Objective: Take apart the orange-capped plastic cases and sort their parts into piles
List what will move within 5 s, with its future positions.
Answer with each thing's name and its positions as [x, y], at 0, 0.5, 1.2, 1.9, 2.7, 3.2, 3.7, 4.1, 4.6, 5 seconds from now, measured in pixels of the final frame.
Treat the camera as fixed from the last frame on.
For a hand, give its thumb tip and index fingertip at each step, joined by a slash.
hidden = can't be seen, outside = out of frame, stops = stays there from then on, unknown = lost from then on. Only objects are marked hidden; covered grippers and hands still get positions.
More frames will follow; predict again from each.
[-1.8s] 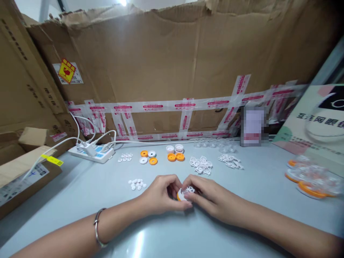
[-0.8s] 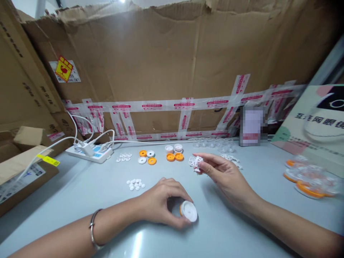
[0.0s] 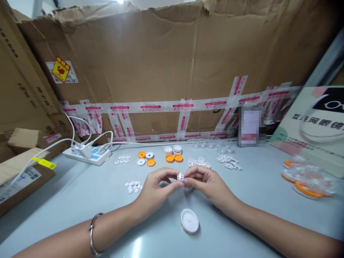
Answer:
white lens basket holder: [181, 177] [183, 183] [179, 177] [179, 176] [173, 172] [171, 170] [176, 174] [180, 179] [181, 181] [183, 186]
white lattice basket flap: hidden hidden [185, 179] [185, 177] [191, 175] [198, 160] hidden hidden hidden hidden
left hand: [182, 183]/[182, 178] [180, 185]/[185, 182] [179, 181]/[182, 177] [181, 181]/[180, 177] [177, 177]/[178, 175] [172, 172]/[176, 163] [175, 176]/[175, 174] [178, 181]/[180, 180] [179, 186]/[186, 181] [183, 189]/[187, 185]
right hand: [182, 180]/[185, 178] [182, 179]/[180, 184] [184, 174]/[182, 175] [183, 182]/[181, 176] [189, 179]/[189, 175] [202, 159]/[195, 158] [195, 163]/[191, 164] [182, 184]/[178, 182] [182, 183]/[179, 183] [181, 186]/[176, 186]

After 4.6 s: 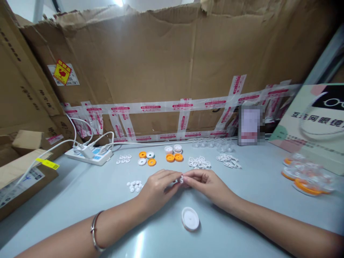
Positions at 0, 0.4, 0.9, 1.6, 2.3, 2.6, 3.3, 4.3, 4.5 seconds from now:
white lens basket holder: [181, 179] [183, 184] [184, 186] [181, 178] [182, 181] [180, 180] [177, 176] [228, 148] hidden
white lattice basket flap: hidden hidden hidden [185, 177] [187, 182] [190, 176] [193, 160] hidden hidden
left hand: [179, 184]/[186, 179] [183, 187]/[186, 183] [184, 188]/[187, 187] [180, 182]/[183, 175] [183, 185]/[185, 180] [181, 184]/[184, 177] [179, 180]/[183, 170] [184, 190]/[188, 179] [184, 189]/[188, 179]
right hand: [182, 181]/[179, 181] [181, 184]/[176, 185] [184, 183]/[178, 186] [184, 177]/[183, 176] [183, 180]/[190, 181] [188, 172]/[194, 174] [195, 162]/[198, 163] [224, 151]/[228, 152] [199, 159]/[194, 150]

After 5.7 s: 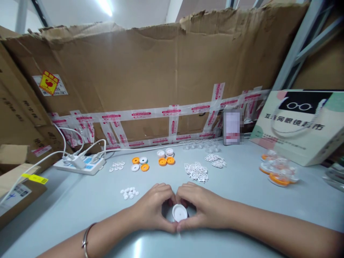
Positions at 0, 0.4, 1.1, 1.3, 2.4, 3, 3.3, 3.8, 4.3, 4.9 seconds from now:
white round inner cover: [180, 213] [181, 202] [170, 158] stops
orange cap: hidden [179, 216] [177, 217] [177, 216] [178, 211] [175, 235] [176, 233] [178, 229] [178, 230] [178, 226]
small white gear: hidden [179, 219] [176, 221] [177, 220] [177, 213] [172, 227] [136, 201] [141, 207] hidden hidden
small white gear: hidden hidden [179, 214] [180, 213] hidden hidden [177, 231] [180, 226] hidden hidden
left hand: [180, 235]/[177, 210] [178, 228]/[177, 209] [177, 232]/[176, 211] [176, 231]/[176, 211] [177, 217]/[174, 212] [175, 237]/[173, 227] [138, 206]/[138, 200] [140, 212]/[142, 205] [182, 236]/[187, 236] [177, 223]/[185, 230]
right hand: [178, 236]/[182, 212] [182, 209]/[179, 197] [168, 162]/[167, 154] [167, 161]/[169, 155] [176, 227]/[177, 207] [179, 249]/[176, 228] [179, 250]/[173, 223] [183, 248]/[175, 221] [186, 244]/[179, 224] [183, 236]/[181, 221]

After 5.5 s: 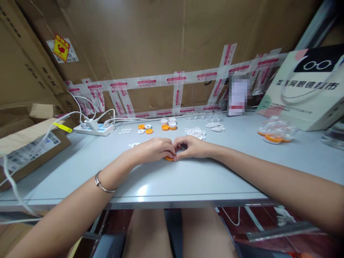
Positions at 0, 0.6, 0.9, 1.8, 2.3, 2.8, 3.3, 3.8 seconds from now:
small white gear: hidden [166, 147] [134, 145] hidden hidden hidden hidden hidden
left hand: [171, 154]/[175, 158] [162, 145]/[163, 147] [129, 142]/[129, 146] [169, 152]/[167, 153] [171, 150]/[165, 152] stops

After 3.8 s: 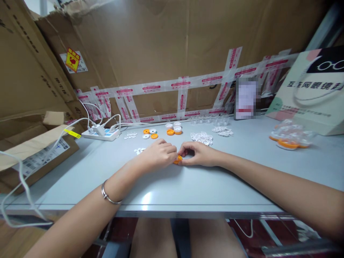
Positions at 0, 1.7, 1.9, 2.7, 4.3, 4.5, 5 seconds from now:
orange cap: [178, 160] [176, 158] [176, 151] [146, 133] stops
small white ring disc: hidden hidden [176, 160] [176, 160] [122, 135] [120, 139] [122, 138]
orange-capped case with white basket: hidden [289, 144] [289, 144] [289, 144] [279, 144] [258, 150] [186, 164]
clear plastic cup: hidden hidden hidden hidden [280, 135] [259, 142] [188, 157]
left hand: [177, 157]/[171, 158] [130, 138]/[130, 142] [158, 144]/[161, 142] [144, 136]/[145, 138] [121, 136]/[125, 133] [118, 141]/[120, 138] [121, 132]/[121, 130]
right hand: [179, 164]/[180, 160] [178, 163]/[177, 157] [177, 157]/[176, 151] [180, 145]/[177, 143] [263, 136]/[272, 129] [249, 143]/[251, 139] [187, 163]/[184, 158]

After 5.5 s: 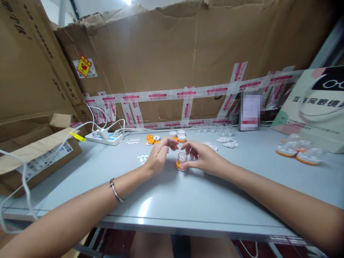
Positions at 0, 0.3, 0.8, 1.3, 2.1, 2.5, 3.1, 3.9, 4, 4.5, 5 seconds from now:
orange-capped case with white basket: [182, 164] [180, 155] [175, 156] [175, 155] [172, 155] [174, 157] [173, 158] [174, 155] [175, 155] [175, 155] [175, 152]
clear plastic cup: [182, 157] [182, 152] [177, 153] [177, 152] [176, 152] [202, 122] [213, 128] hidden hidden hidden hidden
left hand: [169, 148]/[179, 145] [181, 163]/[182, 146] [183, 165]/[179, 147] [182, 166]/[179, 143] [180, 165]/[181, 144] [179, 166]/[178, 145] [178, 166]/[177, 144] [181, 165]/[177, 147] [181, 166]/[177, 148] [181, 165]/[177, 150] [182, 163]/[176, 148]
right hand: [180, 167]/[181, 154] [178, 159]/[183, 155] [174, 159]/[180, 156] [176, 158]/[174, 150] [174, 159]/[171, 144] [192, 129]/[193, 121] [210, 133]/[211, 127] [179, 155]/[172, 157] [180, 155]/[172, 156] [179, 154]/[174, 156] [181, 152]/[176, 153]

